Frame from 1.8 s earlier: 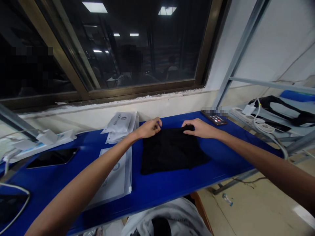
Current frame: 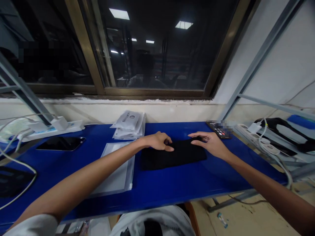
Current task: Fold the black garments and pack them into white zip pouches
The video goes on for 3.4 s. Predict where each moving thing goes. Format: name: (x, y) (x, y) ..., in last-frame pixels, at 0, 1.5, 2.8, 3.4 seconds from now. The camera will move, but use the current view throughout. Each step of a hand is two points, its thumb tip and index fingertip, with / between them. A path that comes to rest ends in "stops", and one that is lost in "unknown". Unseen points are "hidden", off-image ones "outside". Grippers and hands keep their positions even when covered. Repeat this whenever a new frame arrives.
black garment: (173, 154) (164, 147) (157, 150) (169, 140)
flat white zip pouch: (115, 168) (115, 168) (115, 168) (114, 178)
left hand: (174, 151)/(172, 144) (167, 158)/(171, 155) (159, 138)/(162, 138) (131, 170)/(133, 175)
right hand: (190, 141)/(187, 137) (154, 135)/(157, 135) (161, 149)/(155, 133) (165, 129)/(163, 127)

